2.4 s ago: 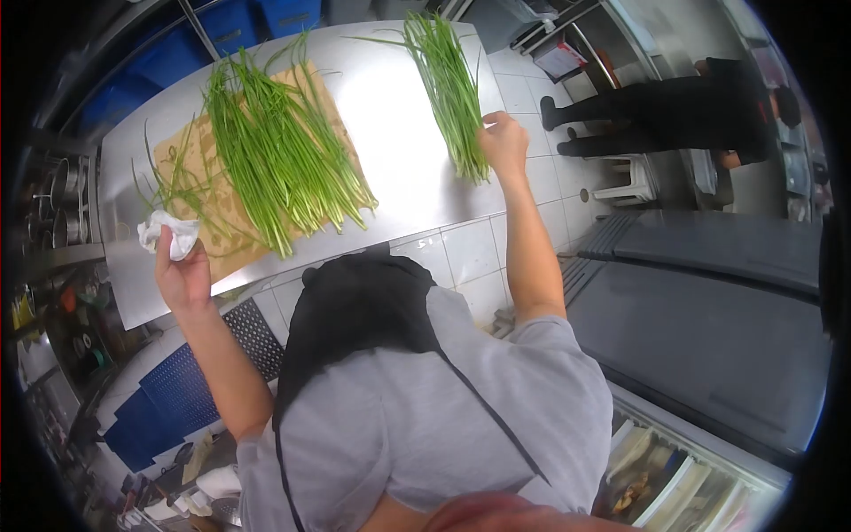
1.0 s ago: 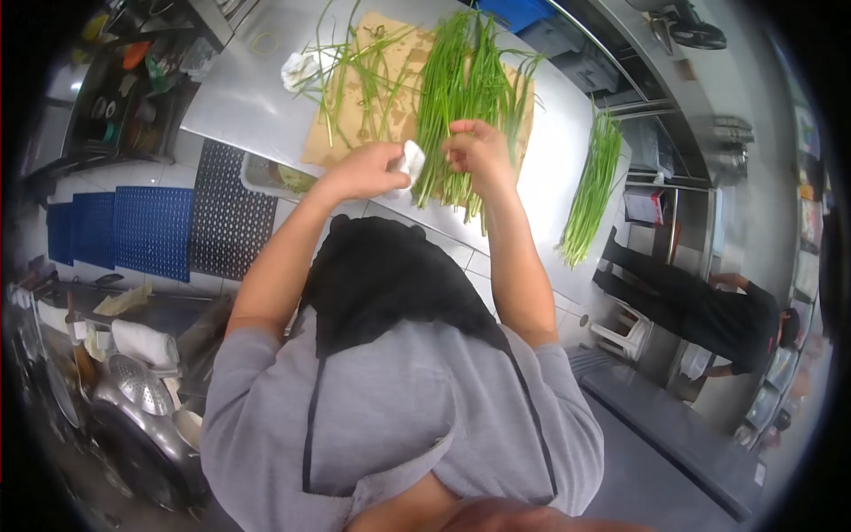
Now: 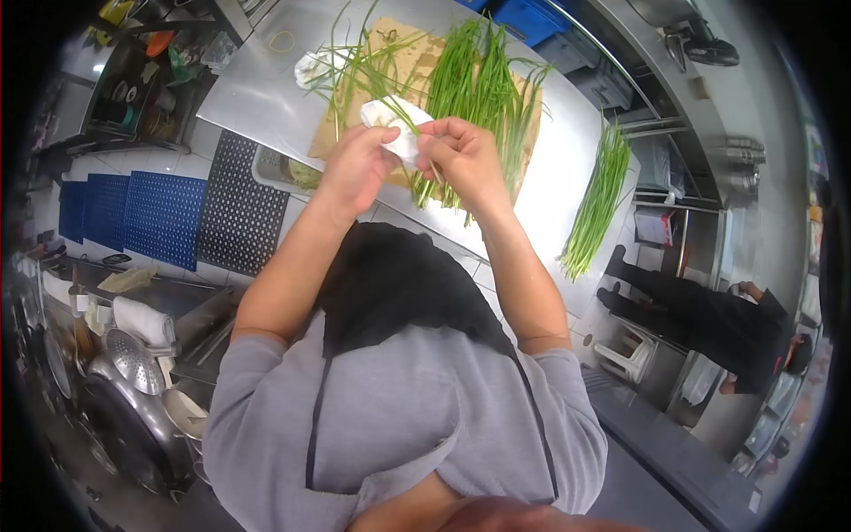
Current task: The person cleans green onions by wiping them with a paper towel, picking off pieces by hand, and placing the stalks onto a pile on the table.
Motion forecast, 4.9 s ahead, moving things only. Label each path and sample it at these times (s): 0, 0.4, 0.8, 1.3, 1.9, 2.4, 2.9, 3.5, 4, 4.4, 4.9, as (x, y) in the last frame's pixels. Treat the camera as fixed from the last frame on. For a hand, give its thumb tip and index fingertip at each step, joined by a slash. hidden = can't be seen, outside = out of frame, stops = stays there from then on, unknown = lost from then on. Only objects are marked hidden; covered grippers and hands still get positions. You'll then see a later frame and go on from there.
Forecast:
white paper towel: (396, 125) (412, 124) (410, 121) (366, 65) (345, 66) (408, 115) (408, 99) (328, 46) (324, 88) (347, 96) (329, 110)
green onion stalk: (395, 106) (408, 101) (394, 97) (425, 114) (609, 99) (408, 96) (416, 109) (641, 181) (610, 211) hidden hidden
left hand: (392, 128)/(409, 119) (403, 137)/(418, 118) (417, 125)/(416, 115) (369, 59)/(367, 50) (337, 67)/(344, 55) (410, 128)/(420, 116) (413, 94)/(415, 85) (327, 42)/(331, 36) (320, 82)/(330, 71) (339, 98)/(342, 80) (320, 108)/(324, 93)
right hand: (424, 143)/(419, 136) (436, 145)/(436, 143) (434, 160)/(435, 157) (514, 195)/(512, 188) (612, 139)/(609, 134) (429, 142)/(436, 141) (475, 176)/(479, 177) (633, 213)/(633, 212) (598, 246)/(600, 249) (493, 188)/(494, 189) (459, 149)/(458, 152)

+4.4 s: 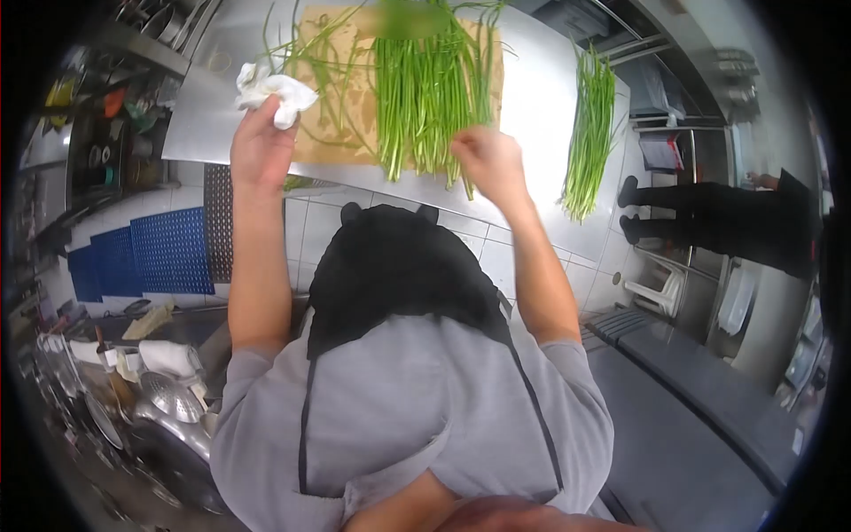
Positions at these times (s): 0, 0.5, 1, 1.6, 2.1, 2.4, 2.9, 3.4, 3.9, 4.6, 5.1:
white paper towel: (279, 96) (266, 115) (298, 112) (302, 117) (344, 103) (346, 109) (312, 88) (235, 82) (351, 89) (352, 100) (307, 61)
green onion stalk: hidden (410, 76) (418, 85) (443, 40) (344, 66) (336, 83) (350, 101) (497, 76) (358, 69) (347, 97) (407, 96)
left hand: (270, 101)/(271, 83) (256, 117)/(258, 100) (288, 111)/(293, 94) (294, 118)/(297, 100) (335, 106)/(359, 90) (350, 110)/(362, 100) (309, 77)/(314, 68) (231, 72)/(235, 65) (334, 88)/(363, 73) (356, 92)/(363, 84) (309, 50)/(315, 40)
right hand: (458, 142)/(460, 143) (415, 112)/(417, 114) (430, 118)/(427, 111) (471, 86)/(474, 84) (375, 98)/(378, 95) (377, 129)/(380, 126) (446, 164)/(450, 163) (550, 146)/(552, 141) (393, 101)/(394, 100) (417, 144)/(419, 144) (531, 169)/(529, 170)

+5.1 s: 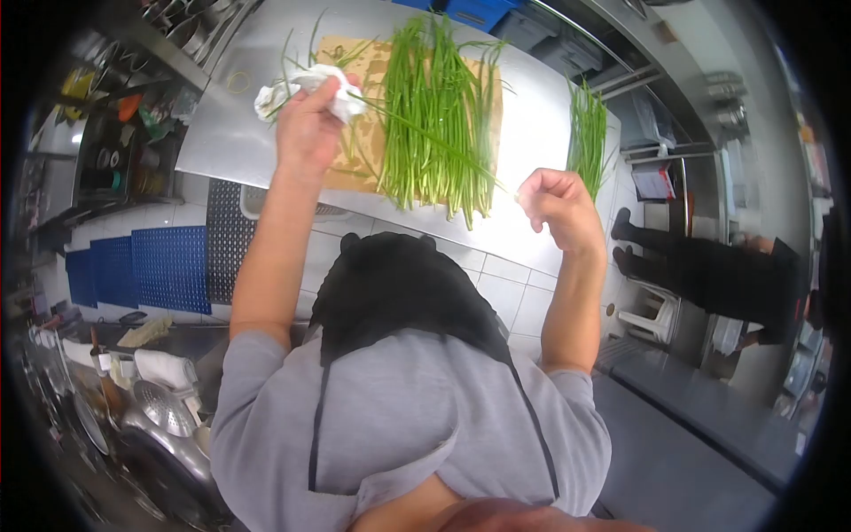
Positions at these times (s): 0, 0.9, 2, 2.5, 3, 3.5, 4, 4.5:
white paper towel: (328, 90) (269, 115) (286, 146) (339, 146) (388, 137) (378, 139) (335, 123) (337, 110)
green onion stalk: (419, 130) (599, 176) hidden hidden hidden hidden hidden hidden
green onion stalk: hidden hidden (404, 115) (444, 125) (406, 124) (407, 134) (383, 135) (379, 125)
left hand: (331, 80)/(336, 72) (262, 109)/(271, 99) (251, 145)/(280, 124) (311, 130)/(339, 118) (419, 141)/(406, 131) (410, 140)/(398, 132) (364, 120)/(351, 111) (366, 113)/(358, 99)
right hand: (527, 199)/(526, 201) (595, 215)/(595, 216) (407, 149)/(417, 153) (458, 164)/(458, 162) (438, 173)/(441, 174) (434, 173)/(434, 172) stops

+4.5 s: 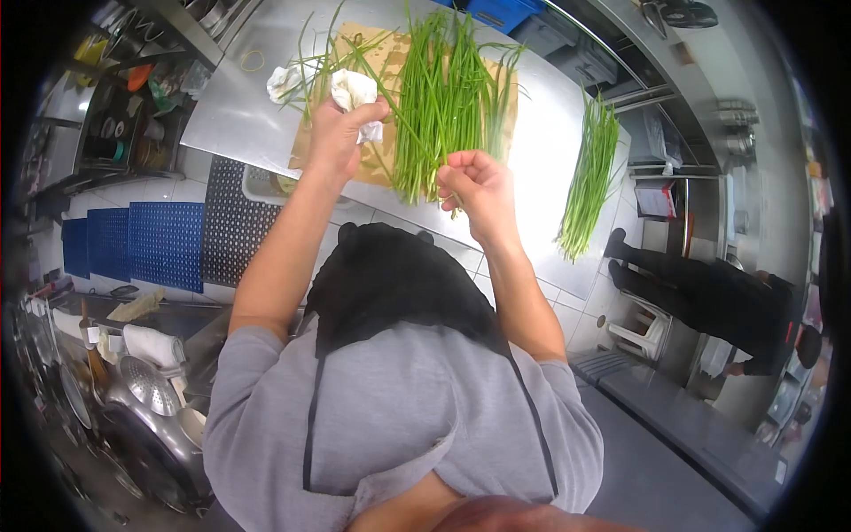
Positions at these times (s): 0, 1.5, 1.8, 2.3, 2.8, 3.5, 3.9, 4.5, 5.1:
white paper towel: (355, 97) (365, 134) (366, 144) (384, 140) (381, 146) (366, 113) (298, 72) (314, 96) (386, 123)
green onion stalk: (396, 117) (412, 132) (422, 119) (382, 122) (379, 127) (374, 126) (401, 123) (515, 90) (410, 118)
left hand: (385, 103)/(377, 89) (386, 131)/(381, 119) (363, 132)/(372, 122) (381, 161)/(397, 133) (379, 164)/(396, 135) (368, 108)/(373, 98) (300, 68)/(302, 59) (314, 97)/(321, 81) (389, 129)/(403, 107)
right hand: (444, 170)/(449, 164) (427, 164)/(428, 162) (432, 148)/(433, 144) (406, 160)/(407, 159) (407, 170)/(408, 169) (430, 179)/(429, 175) (512, 192)/(508, 184) (533, 139)/(527, 119) (440, 147)/(427, 137)

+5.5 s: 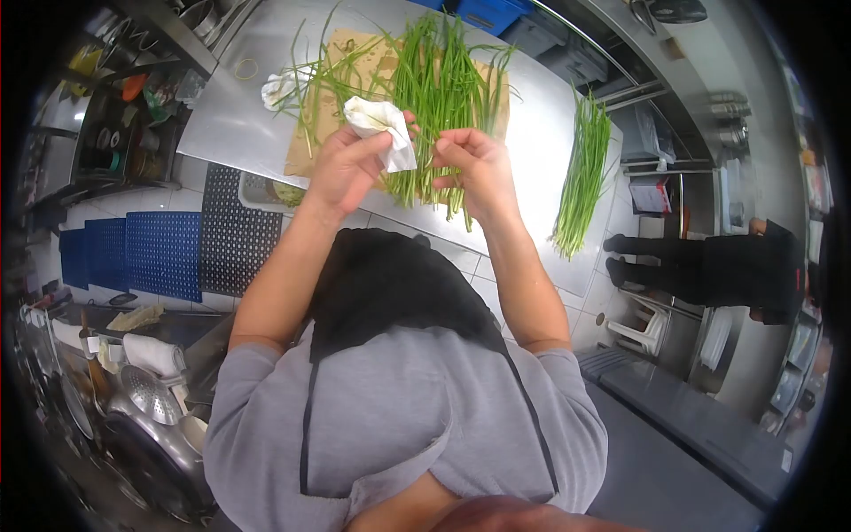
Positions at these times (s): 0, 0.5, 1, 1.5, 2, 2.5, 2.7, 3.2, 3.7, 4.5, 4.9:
white paper towel: (382, 129) (377, 144) (388, 148) (363, 106) (310, 67) (235, 82) (257, 89) (313, 104) (296, 125) (258, 143) (259, 142)
green onion stalk: (412, 126) (425, 104) (377, 115) (397, 118) (427, 123) (665, 153) (652, 166) (592, 185) hidden hidden hidden
left hand: (386, 134)/(397, 113) (375, 146)/(384, 128) (402, 149)/(407, 139) (373, 94)/(378, 87) (316, 54)/(321, 46) (234, 73)/(243, 63) (252, 84)/(264, 70) (284, 89)/(312, 79) (270, 120)/(294, 102) (234, 136)/(255, 119) (242, 133)/(261, 119)
right hand: (443, 140)/(440, 138) (448, 133)/(447, 129) (416, 165)/(416, 164) (465, 186)/(462, 181) (544, 205)/(542, 199) (662, 199)/(659, 192) (638, 201)/(640, 198) (590, 222)/(592, 222) (420, 183)/(421, 182) (363, 89)/(366, 91) (414, 142)/(412, 144)

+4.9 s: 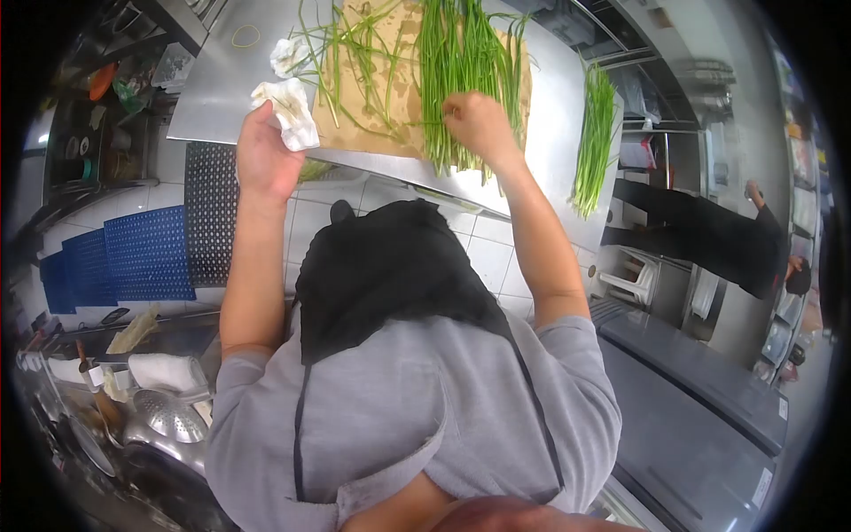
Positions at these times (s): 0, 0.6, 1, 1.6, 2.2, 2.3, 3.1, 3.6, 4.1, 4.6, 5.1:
white paper towel: (289, 112) (292, 113) (296, 116) (310, 116) (414, 82) (458, 76) (425, 72) (403, 72) (415, 69) (389, 45) (374, 58)
green onion stalk: hidden hidden (450, 92) (477, 93) (531, 66) (525, 61) (452, 69) (440, 80) (444, 78) (424, 68) (421, 73)
thin green onion leaf scrap: (436, 90) (386, 54) hidden hidden hidden hidden hidden hidden hidden hidden hidden
left hand: (267, 102)/(288, 84) (269, 104)/(291, 84) (272, 110)/(295, 91) (290, 107)/(315, 91) (438, 100)/(434, 85) (473, 104)/(467, 83) (459, 84)/(449, 69) (440, 84)/(428, 74) (445, 88)/(433, 74) (423, 58)/(412, 45) (411, 60)/(394, 50)
right hand: (454, 110)/(451, 111) (409, 77)/(406, 79) (454, 124)/(458, 126) (484, 129)/(481, 127) (564, 127)/(564, 125) (561, 123)/(562, 122) (478, 114)/(478, 113) (474, 110)/(474, 108) (473, 111)/(469, 110) (469, 118)/(470, 102) (484, 106)/(483, 103)

